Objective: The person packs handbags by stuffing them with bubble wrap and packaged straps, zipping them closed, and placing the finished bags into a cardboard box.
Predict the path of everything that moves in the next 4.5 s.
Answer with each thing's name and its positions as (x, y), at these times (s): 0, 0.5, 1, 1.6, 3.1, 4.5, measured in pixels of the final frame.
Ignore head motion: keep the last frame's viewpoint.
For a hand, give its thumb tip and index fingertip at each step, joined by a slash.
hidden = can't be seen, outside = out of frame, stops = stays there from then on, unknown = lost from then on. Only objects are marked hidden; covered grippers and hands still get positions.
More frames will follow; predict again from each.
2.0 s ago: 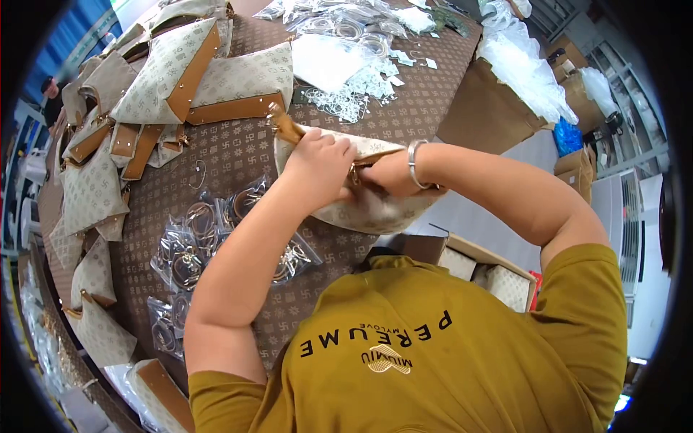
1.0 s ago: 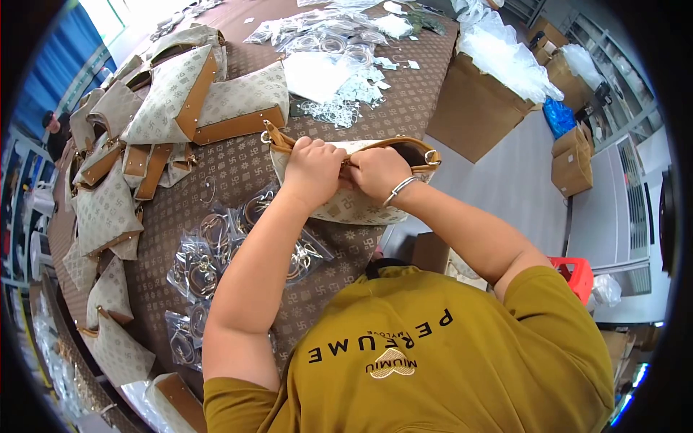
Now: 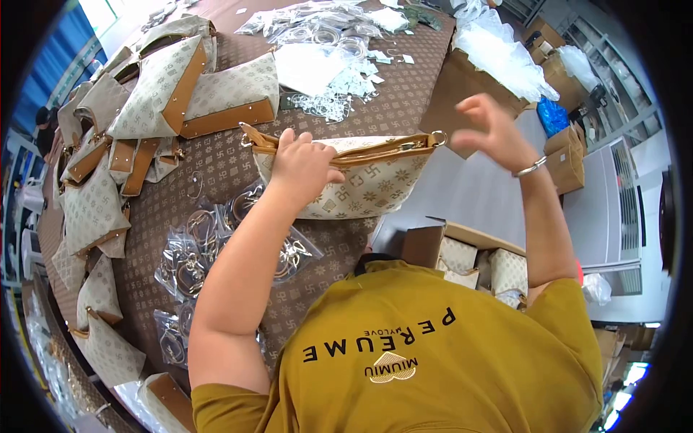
beige patterned handbag with tan trim: (346, 176) (301, 150) (200, 150) stops
beige patterned handbag with tan trim: hidden hidden hidden hidden (466, 300) (313, 348)
coiled brown strap in clear packet: (296, 252) (296, 252) (296, 252) (296, 252) hidden (272, 273)
left hand: (339, 178)/(324, 158) (284, 257)/(277, 243) (294, 282)/(279, 270) (297, 283)/(277, 268) (332, 286)/(322, 266) (291, 407)/(263, 393)
right hand: (450, 153)/(451, 126) (357, 125)/(356, 105) (223, 115)/(230, 99) (272, 204)/(256, 194) (471, 300)/(474, 301) (301, 286)/(285, 269)

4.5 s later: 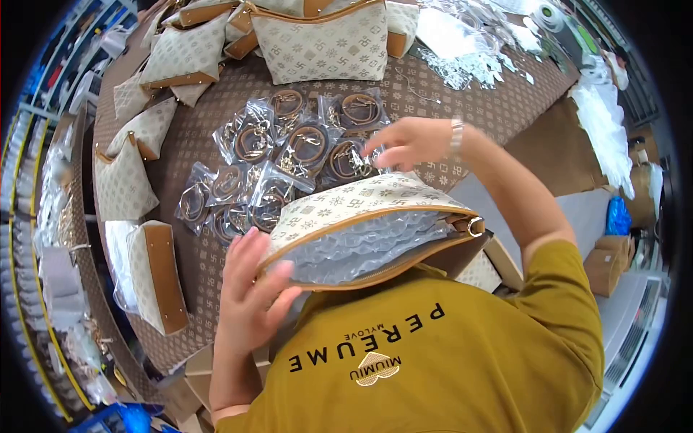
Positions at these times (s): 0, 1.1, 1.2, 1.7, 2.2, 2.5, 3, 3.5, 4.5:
beige patterned handbag with tan trim: (368, 233) (358, 231) (355, 228) (362, 225) (360, 224) (360, 230) (354, 230) (365, 226) (361, 211)
coiled brown strap in clear packet: (352, 160) (401, 145) (401, 145) (401, 145) (401, 145) (401, 145) (401, 145) (428, 130) (471, 107)
left hand: (299, 292)/(288, 253) (347, 272)/(350, 260) (339, 280)/(344, 268) (347, 272)/(348, 265) (348, 280)/(349, 273) (348, 273)/(349, 265) (346, 267)/(349, 253) (358, 265)/(355, 247) (345, 267)/(350, 213)
right hand: (382, 177)/(369, 161) (373, 214)/(366, 177) (371, 207)/(374, 174) (365, 197)/(374, 184) (365, 184)/(374, 174) (378, 218)/(368, 190) (379, 217)/(337, 178) (382, 181)/(370, 155) (496, 117)/(490, 95)

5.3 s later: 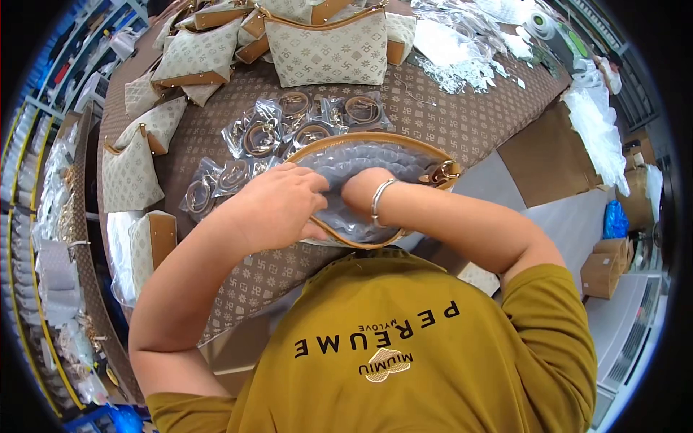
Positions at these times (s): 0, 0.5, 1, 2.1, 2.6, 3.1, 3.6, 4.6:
beige patterned handbag with tan trim: (363, 189) (367, 195) (369, 202) (377, 203) (368, 190) (383, 197) (370, 195) (385, 159)
coiled brown strap in clear packet: (406, 154) (361, 200) hidden hidden hidden hidden hidden hidden
left hand: (323, 239)/(318, 206) (343, 225)/(337, 159) (331, 232)/(343, 191) (433, 174)/(424, 160) (445, 167)/(442, 153) (440, 159)/(452, 144) (419, 145)/(434, 135) (426, 61)/(428, 61)
right hand: (364, 209)/(359, 196) (401, 211)/(382, 159) (399, 207)/(400, 199) (443, 165)/(441, 169) (445, 165)/(446, 163) (457, 143)/(446, 150) (461, 104)/(451, 117) (425, 111)/(436, 95)

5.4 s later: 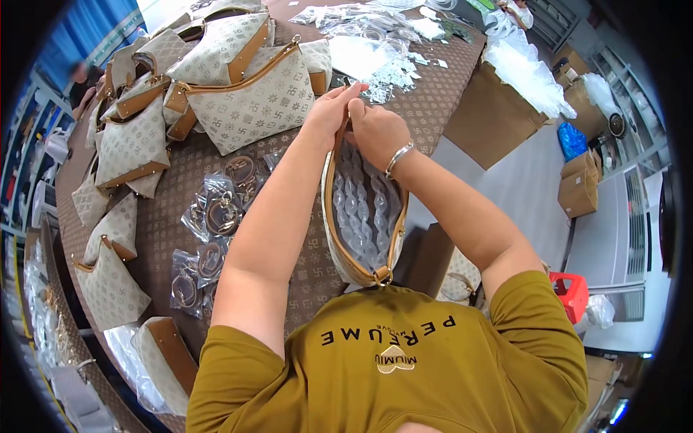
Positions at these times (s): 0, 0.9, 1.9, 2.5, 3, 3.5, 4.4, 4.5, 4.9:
beige patterned handbag with tan trim: (365, 206) (367, 201) (378, 214) (378, 206) (384, 201) (373, 215) (366, 207) (361, 207) (356, 203)
left hand: (358, 83)/(368, 90) (352, 89)/(368, 99) (383, 148)/(343, 116) (373, 201)/(348, 159) (383, 166)/(362, 138) (376, 110)/(363, 112) (341, 103)/(304, 88) (343, 155)/(306, 125) (329, 223)/(308, 219)
right hand: (350, 123)/(360, 116) (364, 117)/(365, 114) (382, 179)/(389, 184) (382, 204)/(386, 197) (385, 195)/(384, 190) (387, 213)/(390, 210) (438, 171)/(431, 170) (429, 184)/(420, 181) (529, 101)/(535, 77)

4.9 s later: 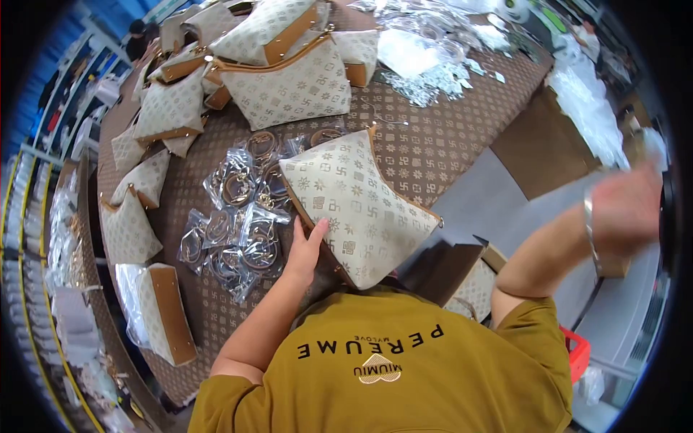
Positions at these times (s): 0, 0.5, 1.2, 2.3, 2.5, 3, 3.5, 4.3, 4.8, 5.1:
beige patterned handbag with tan trim: (357, 208) (355, 208) (326, 198) (378, 255) (370, 255) (328, 230) (240, 232) (155, 183) hidden hidden
left hand: (322, 222)/(309, 212) (330, 220)/(315, 217) (283, 230)/(294, 211) (357, 254)/(298, 166) (365, 250)/(309, 160) (373, 261)/(344, 171) (257, 265)/(282, 239) (175, 187)/(180, 186) (380, 240)/(392, 222) (402, 256)/(412, 234)
right hand: (561, 140)/(576, 110) (359, 116)/(345, 90) (460, 188)/(456, 165) (433, 233)/(420, 187) (437, 238)/(427, 195) (452, 261)/(449, 224) (297, 202)/(284, 179) (478, 280)/(483, 276) (439, 335)/(443, 335) (463, 294)/(459, 301)

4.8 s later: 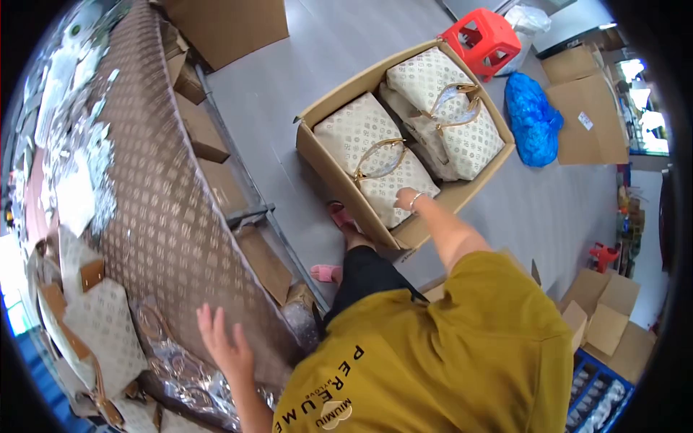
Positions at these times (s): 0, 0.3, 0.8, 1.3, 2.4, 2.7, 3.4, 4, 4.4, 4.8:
beige patterned handbag with tan trim: (357, 135) (357, 135) (354, 132) (388, 81) (229, 395) (222, 391) (222, 385) (209, 387) (219, 395) (210, 381)
coiled brown strap in clear packet: hidden hidden hidden hidden (148, 378) (148, 378) (143, 379) (128, 327) outside hidden
left hand: (226, 330)/(207, 314) (259, 283)/(235, 266) (253, 286)/(237, 274) (253, 290)/(236, 273) outside/(245, 426) outside/(254, 429) (257, 426)/(249, 413) (238, 425)/(230, 410) (230, 422)/(223, 417) outside/(231, 431)
right hand: (394, 206)/(397, 198) (356, 156)/(365, 159) (358, 143)/(360, 151) (378, 123)/(387, 121) (220, 401)/(213, 390) (198, 384)/(190, 373) (150, 370)/(141, 359) (118, 316)/(122, 309) outside/(157, 430) (216, 379)/(209, 368)

